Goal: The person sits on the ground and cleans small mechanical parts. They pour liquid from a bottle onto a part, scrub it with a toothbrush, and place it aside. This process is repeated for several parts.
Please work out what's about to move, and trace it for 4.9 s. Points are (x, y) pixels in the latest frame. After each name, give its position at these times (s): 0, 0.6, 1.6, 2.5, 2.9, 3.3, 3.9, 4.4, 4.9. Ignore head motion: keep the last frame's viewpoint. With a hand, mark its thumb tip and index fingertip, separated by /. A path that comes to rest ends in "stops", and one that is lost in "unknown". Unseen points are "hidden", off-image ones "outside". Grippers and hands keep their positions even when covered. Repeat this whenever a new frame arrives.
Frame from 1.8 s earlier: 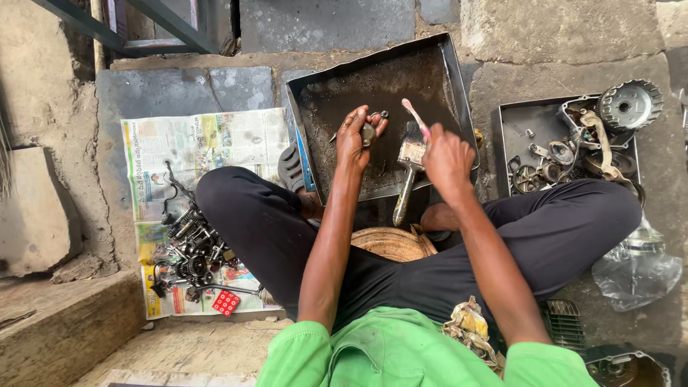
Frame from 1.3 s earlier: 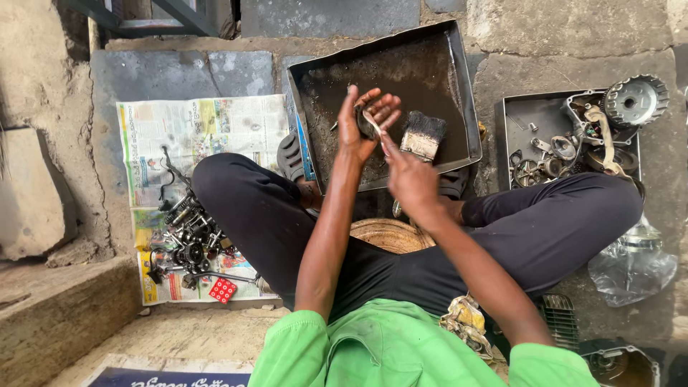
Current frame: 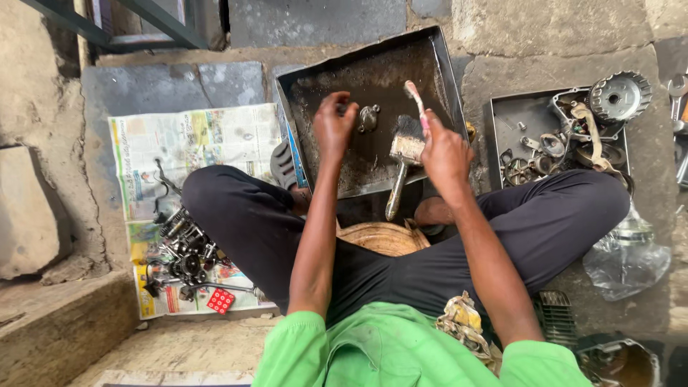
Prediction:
pink and white toothbrush: (420, 109) (407, 112) (408, 116) (370, 145) (372, 134) (374, 133) (368, 141) (370, 134) (367, 132)
left hand: (355, 102)/(349, 91) (373, 123)/(368, 100) (381, 124)/(367, 97) (340, 102)/(372, 103) (337, 101)/(368, 102) stops
right hand: (427, 138)/(422, 113) (414, 133)/(415, 117) (419, 136)/(420, 120) (392, 174)/(381, 135) (388, 169)/(375, 137) (388, 170)/(378, 133) (387, 176)/(377, 138) (381, 177)/(375, 136) (377, 180)/(375, 134)

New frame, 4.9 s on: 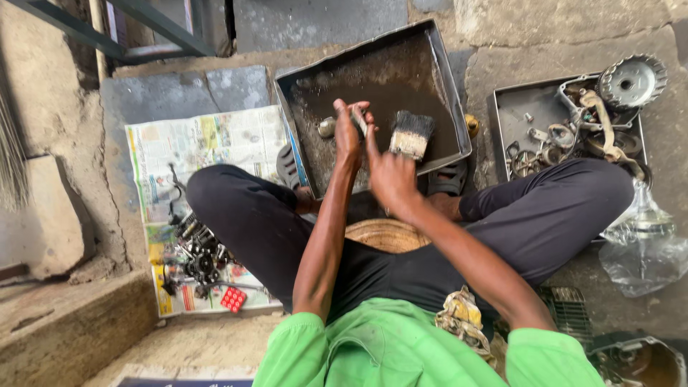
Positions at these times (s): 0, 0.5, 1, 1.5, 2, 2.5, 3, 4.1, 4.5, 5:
pink and white toothbrush: (365, 129) (403, 111) (373, 127) (391, 109) (373, 121) (371, 131) (369, 119) (349, 147) (352, 148) (346, 152)
small dark metal engine part: (358, 120) (362, 120) (357, 126) (353, 127) (364, 120) (351, 113) (363, 115) (340, 126) (333, 120) (330, 125)
left hand: (331, 99)/(366, 100) (331, 96)/(372, 98) (336, 97)/(373, 100) (327, 99)/(371, 94) (336, 99)/(377, 100) (329, 93)/(367, 97) (329, 94)/(374, 100) (301, 93)/(345, 111) (303, 91)/(341, 93) (298, 108)/(316, 96)
right hand: (378, 176)/(374, 131) (404, 153)/(406, 110) (404, 150)/(396, 118) (409, 145)/(400, 108) (391, 165)/(378, 127) (390, 165)/(379, 134) (385, 162)/(374, 129) (373, 178)/(358, 146) (371, 171)/(360, 140) (367, 173)/(354, 142)

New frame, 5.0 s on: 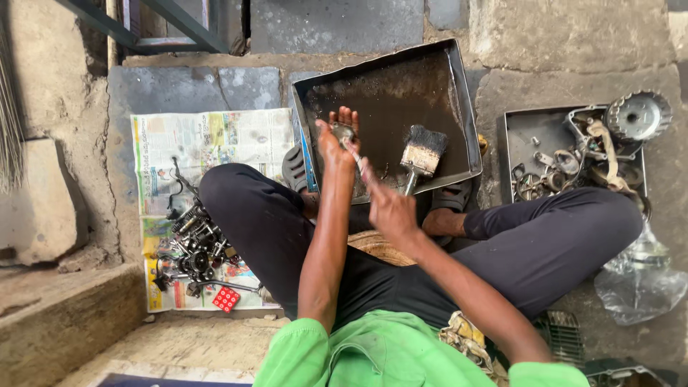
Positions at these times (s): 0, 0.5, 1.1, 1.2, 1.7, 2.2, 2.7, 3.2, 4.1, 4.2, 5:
pink and white toothbrush: (359, 162) (366, 152) (410, 136) (408, 135) (371, 154) (378, 146) (419, 127) (393, 121) (392, 139) (386, 135) (371, 140)
small dark metal engine part: (343, 133) (346, 133) (371, 132) (372, 132) (359, 132) (367, 123) (363, 106) (379, 106) (377, 109) (368, 106) (362, 118)
left hand: (312, 114)/(332, 104) (308, 114)/(332, 106) (345, 108)/(362, 113) (361, 103)/(370, 107) (345, 105)/(363, 113) (353, 92)/(370, 97) (351, 84)/(355, 80) (359, 82)/(390, 93) (358, 84)/(381, 103) (357, 78)/(374, 101) (349, 92)/(365, 98)
right hand: (377, 185)/(369, 154) (377, 184)/(371, 151) (413, 142)/(420, 140) (414, 147)/(420, 141) (384, 175)/(380, 145) (390, 167)/(382, 135) (416, 152)/(420, 143) (416, 152)/(403, 125) (409, 167)/(397, 134) (417, 163)/(409, 133) (393, 178)/(383, 135)

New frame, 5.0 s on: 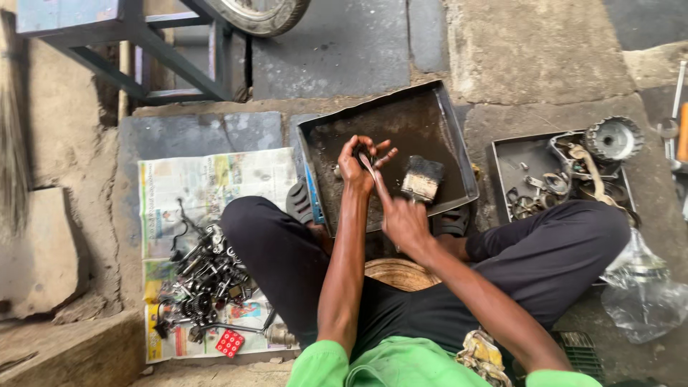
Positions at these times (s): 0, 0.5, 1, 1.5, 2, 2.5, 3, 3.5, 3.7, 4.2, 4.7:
pink and white toothbrush: (373, 173) (375, 186) (378, 191) (380, 179) (386, 173) (390, 169) (402, 158) (376, 188) (384, 175) (391, 162) (425, 132)
small dark metal engine part: (363, 154) (362, 155) (358, 154) (365, 150) (363, 154) (364, 155) (362, 150) (367, 154) (373, 154) (377, 151) hidden
left hand: (350, 131)/(366, 135) (348, 129)/(363, 147) (347, 129)/(367, 150) (356, 131)/(382, 135) (356, 146)/(368, 123) (354, 148)/(366, 123) (339, 130)/(358, 126) (350, 129)/(381, 134) (359, 130)/(380, 139) (363, 125)/(379, 137) (358, 148)/(348, 132)
right hand: (396, 208)/(384, 168) (397, 204)/(388, 171) (389, 202)/(390, 195) (394, 198)/(392, 191) (397, 196)/(397, 192) (405, 196)/(401, 186) (414, 178)/(409, 180) (392, 196)/(395, 196) (393, 194)/(396, 194) (399, 192)/(401, 189) (428, 149)/(435, 153)

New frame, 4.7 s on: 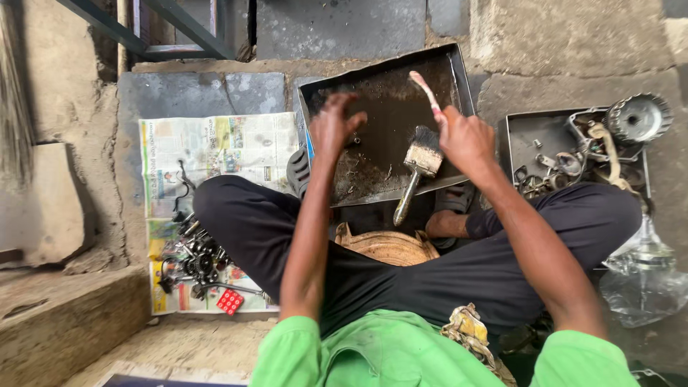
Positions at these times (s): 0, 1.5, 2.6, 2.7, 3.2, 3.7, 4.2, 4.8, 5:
pink and white toothbrush: (430, 98) (394, 138) (438, 103) stops
yellow squeeze bottle: (484, 145) (484, 145) (597, 23) (603, 22) (541, 65) (527, 62) (516, 65) (499, 66) (507, 61)
rounded metal engine part: hidden (346, 128) (380, 102) (386, 100) (400, 107) (397, 108) (393, 111) (392, 110) (393, 104)
left hand: (361, 113)/(351, 96) (321, 95)/(343, 100) (373, 81)/(384, 82) (374, 81)/(388, 77) (365, 83)/(411, 84) (382, 92)/(398, 74) (368, 81)/(405, 97) (385, 102)/(398, 86) (407, 105)/(407, 79)
right hand: (434, 117)/(442, 123) (379, 160)/(385, 162) (597, 29)/(589, 20) (601, 38)/(606, 12) (493, 99)/(534, 52) (484, 96)/(529, 48) (477, 101)/(523, 48) (468, 99)/(505, 52) (471, 96)/(510, 50)

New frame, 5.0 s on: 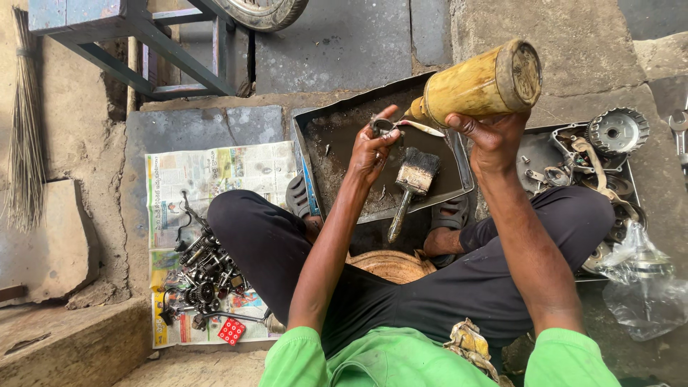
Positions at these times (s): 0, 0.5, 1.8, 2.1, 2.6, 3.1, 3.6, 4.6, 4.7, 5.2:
yellow squeeze bottle: (477, 86) (472, 88) (489, 88) (475, 91) (471, 95) (456, 105) (454, 103) (451, 111) (455, 111) (541, 65)
rounded metal engine part: (383, 129) (384, 139) (397, 129) (396, 131) (398, 129) (391, 137) (392, 134) (383, 124) (382, 123) (372, 102)
left hand: (396, 130)/(395, 107) (351, 114)/(396, 123) (404, 138)/(400, 115) (389, 125)/(403, 106) (392, 129)/(402, 118) (398, 131)/(400, 116) (399, 132)/(399, 121) (394, 130)/(394, 109) (395, 128)/(395, 106) (382, 102)/(395, 87)
right hand: (450, 118)/(481, 76) (448, 119)/(480, 74) (456, 118)/(495, 74) (438, 127)/(467, 89) (437, 131)/(463, 90) (420, 138)/(440, 103) (419, 137)/(440, 101) (420, 142)/(452, 91) (421, 144)/(458, 89) (525, 91)/(553, 63)

